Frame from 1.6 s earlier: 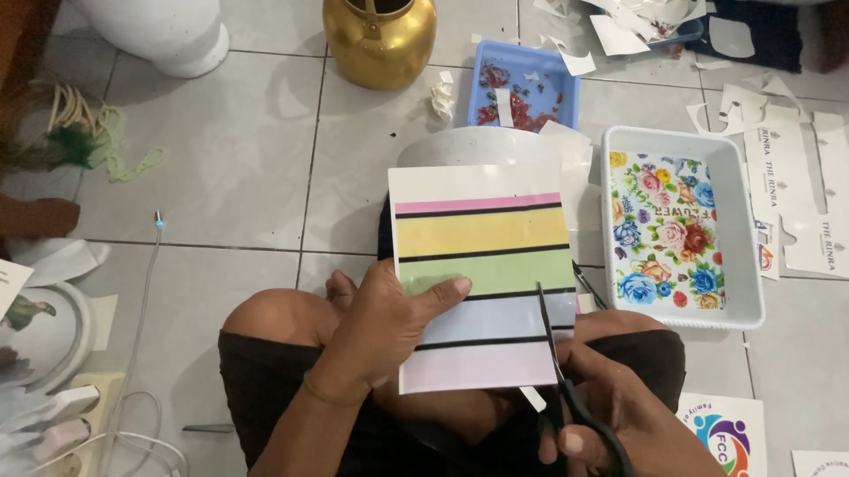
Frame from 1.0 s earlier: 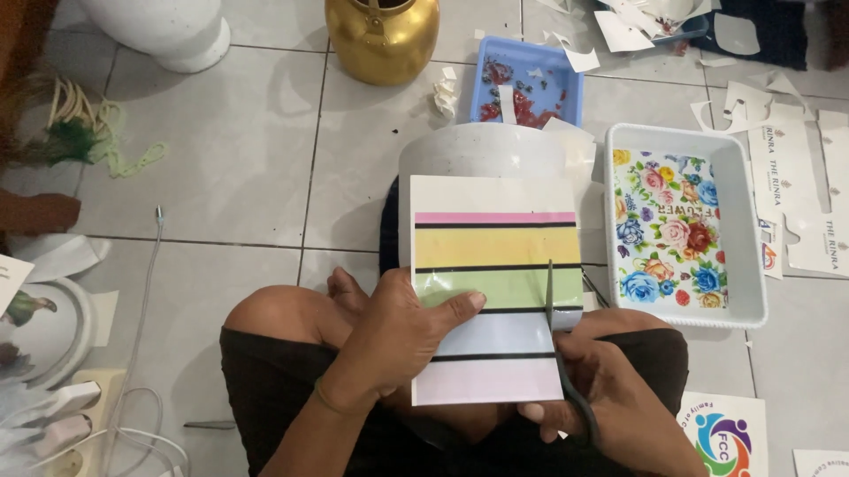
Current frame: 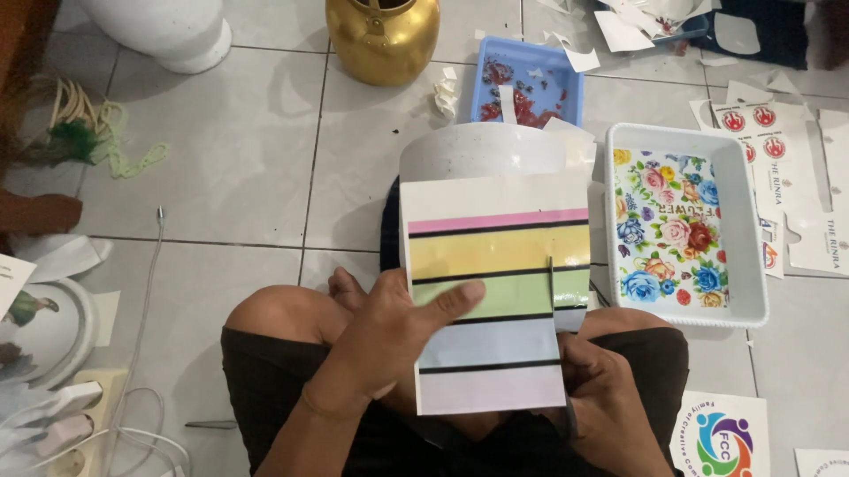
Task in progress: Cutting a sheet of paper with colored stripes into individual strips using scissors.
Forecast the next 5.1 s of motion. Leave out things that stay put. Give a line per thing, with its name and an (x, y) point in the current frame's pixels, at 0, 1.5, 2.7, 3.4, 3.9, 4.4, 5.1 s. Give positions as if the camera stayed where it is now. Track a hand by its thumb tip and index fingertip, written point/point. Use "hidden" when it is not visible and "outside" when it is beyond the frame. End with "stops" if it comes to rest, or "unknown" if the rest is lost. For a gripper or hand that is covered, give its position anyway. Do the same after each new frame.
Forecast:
paper sheet with colored stripes: (492, 294) (507, 332) (490, 329) (494, 258) (473, 175) (502, 182) (501, 183)
black-handled scissors: (560, 351) (572, 328) (555, 336) (597, 283) (548, 367) (545, 348) (542, 342)
left hand: (475, 292)/(477, 282) (488, 301)/(482, 302) (477, 299)/(467, 302) (472, 275)/(478, 267) (448, 202)/(461, 200) (475, 213)/(488, 201) (476, 212)/(490, 211)
right hand: (517, 399)/(522, 357) (534, 379)/(530, 347) (508, 346)/(505, 312) (552, 309)/(559, 292) (527, 421)/(517, 398) (519, 404)/(514, 376) (510, 386)/(524, 383)

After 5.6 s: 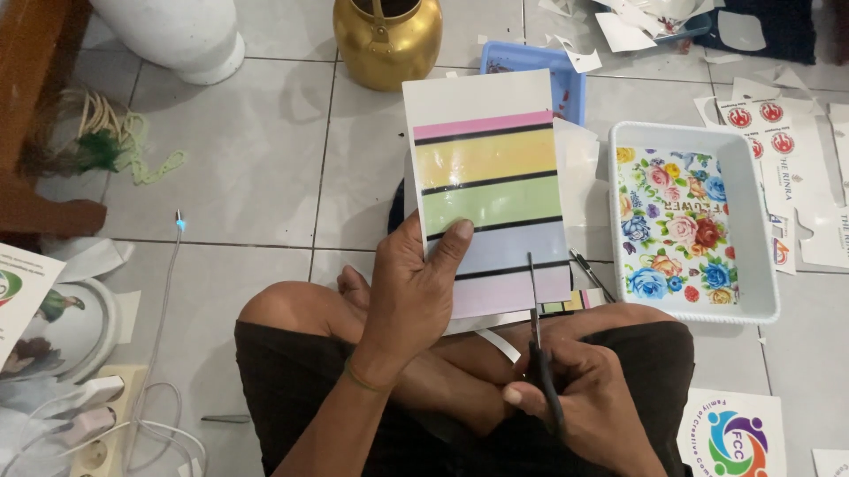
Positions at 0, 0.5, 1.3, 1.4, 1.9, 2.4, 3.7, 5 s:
paper sheet with colored stripes: (488, 196) (513, 217) (472, 225) (476, 229) (459, 225) (502, 267) (502, 308) (502, 326)
black-handled scissors: (539, 347) (547, 341) (545, 398) (555, 385) (571, 382) (549, 331) (550, 334) (544, 321)
left hand: (466, 227)/(479, 220) (486, 245)/(492, 245) (458, 232)/(462, 250) (460, 236)/(463, 258) (445, 232)/(448, 251) (485, 266)/(495, 272) (492, 270)/(492, 280) (495, 290)/(491, 299)
right hand: (504, 392)/(522, 389) (510, 376)/(516, 374) (541, 449)/(508, 421) (551, 442)/(523, 413) (591, 433)/(543, 368) (524, 402)/(516, 356) (520, 378)/(529, 371) (506, 368)/(496, 335)

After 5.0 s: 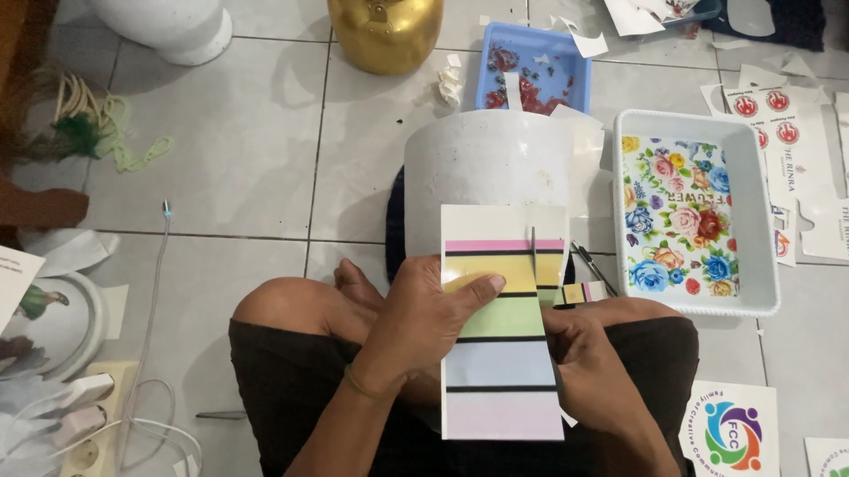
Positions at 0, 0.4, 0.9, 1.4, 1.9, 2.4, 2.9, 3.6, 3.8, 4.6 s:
paper sheet with colored stripes: (501, 321) (507, 326) (483, 291) (492, 232) (490, 179) (495, 182) (494, 182) (490, 181) (490, 180) (508, 204)
black-handled scissors: (543, 314) (550, 299) (556, 280) (574, 256) (519, 349) (518, 341) (517, 341) (519, 338) (519, 335) (527, 327)
left hand: (495, 284)/(490, 294) (503, 290)/(497, 299) (480, 257)/(483, 265) (466, 233)/(466, 265) (466, 192)/(449, 235) (471, 196)/(458, 238) (471, 197)/(457, 235) (466, 195)/(454, 237) (469, 196)/(454, 238) (487, 215)/(468, 259)
right hand: (504, 362)/(494, 328) (508, 340)/(502, 304) (528, 302)/(516, 303) (528, 293)/(536, 278) (496, 408)/(497, 386) (487, 395)/(493, 372) (487, 397)/(496, 373) (484, 379)/(505, 381) (483, 377)/(506, 379) (489, 359)/(500, 355)

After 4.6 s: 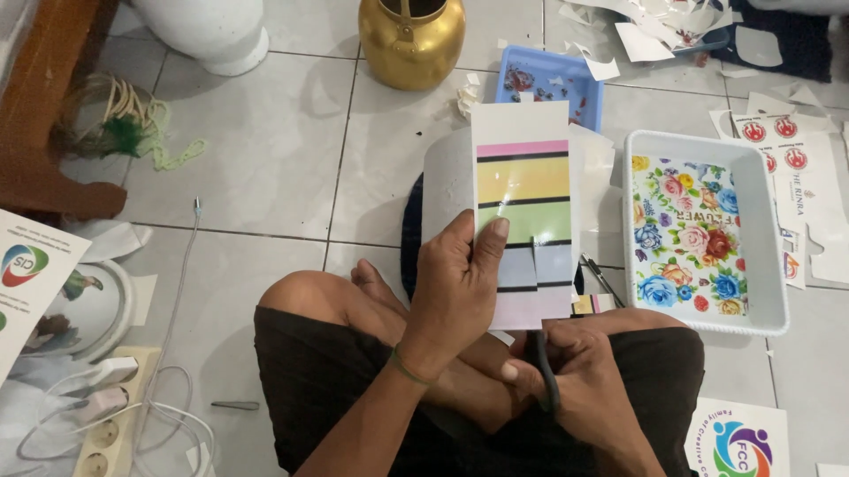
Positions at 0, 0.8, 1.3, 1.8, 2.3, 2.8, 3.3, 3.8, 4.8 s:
paper sheet with colored stripes: (524, 216) (492, 204) (480, 202) (499, 219) (520, 248) (511, 250) (507, 267) (519, 290) (524, 319)
black-handled scissors: (539, 337) (551, 379) (581, 390) (536, 339) (542, 311) (539, 311) (535, 327) (542, 317) (553, 307)
left hand: (504, 225)/(484, 266) (475, 215)/(470, 246) (462, 210)/(458, 244) (482, 226)/(473, 263) (502, 249)/(495, 286) (499, 252)/(495, 289) (495, 228)/(492, 260) (510, 252)/(505, 282) (525, 275)/(513, 310)
right hand: (501, 366)/(511, 364) (531, 416)/(512, 354) (592, 448)/(531, 366) (536, 384)/(514, 363) (507, 372)/(512, 339) (496, 373)/(500, 323) (511, 384)/(505, 348) (511, 371)/(508, 342) (518, 344)/(522, 333)

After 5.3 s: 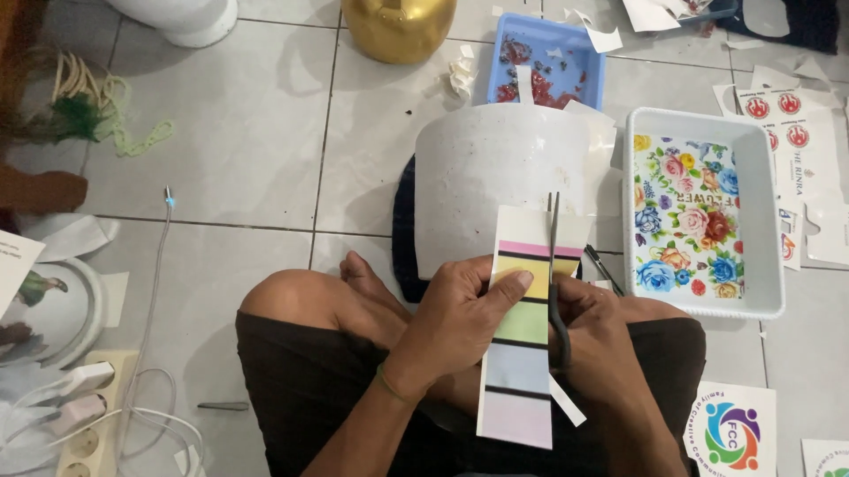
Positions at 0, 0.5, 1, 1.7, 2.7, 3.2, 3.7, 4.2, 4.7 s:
paper sheet with colored stripes: (521, 325) (467, 363) (465, 220) (482, 187) (485, 186) (494, 199) (507, 224) (500, 232) (500, 256)
black-handled scissors: (553, 285) (575, 270) (567, 279) (514, 335) (519, 323) (526, 317) (534, 303) (529, 312) (531, 318)
left hand: (526, 280)/(526, 306) (504, 337)/(476, 350) (473, 252)/(487, 272) (470, 224)/(447, 258) (476, 226)/(463, 253) (483, 235)/(466, 268) (495, 258)/(480, 289) (491, 245)/(477, 282) (499, 236)/(487, 268)
right hand: (517, 323)/(518, 300) (549, 324)/(545, 277) (513, 291)/(531, 265) (483, 381)/(499, 371) (484, 362)/(500, 357) (489, 346)/(502, 348) (499, 348)/(494, 319) (498, 355)/(492, 330) (493, 348)/(489, 301)

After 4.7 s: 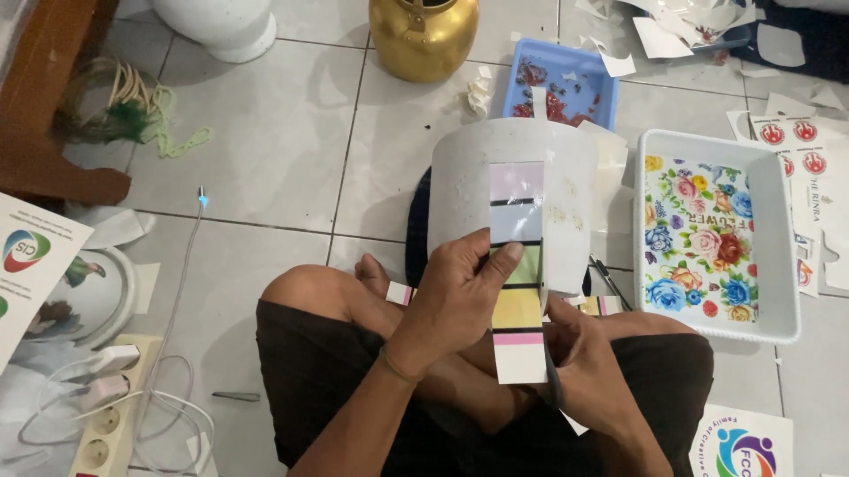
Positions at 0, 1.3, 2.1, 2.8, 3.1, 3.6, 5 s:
paper sheet with colored stripes: (517, 270) (519, 284) (522, 320) (524, 347) (525, 346) (487, 358) (588, 310)
black-handled scissors: (547, 334) (546, 321) (544, 298) (548, 294) (545, 291) (571, 329) (704, 362)
left hand: (517, 251)/(505, 281) (518, 260)/(521, 282) (521, 255)/(528, 263) (520, 256)/(498, 289) (519, 257)/(502, 289) (517, 294)/(499, 314) (538, 308)/(530, 290)
right hand: (508, 362)/(505, 316) (507, 348)/(513, 299) (508, 347)/(521, 261) (506, 336)/(517, 283) (506, 335)/(516, 274) (545, 367)/(555, 280) (656, 364)/(662, 345)

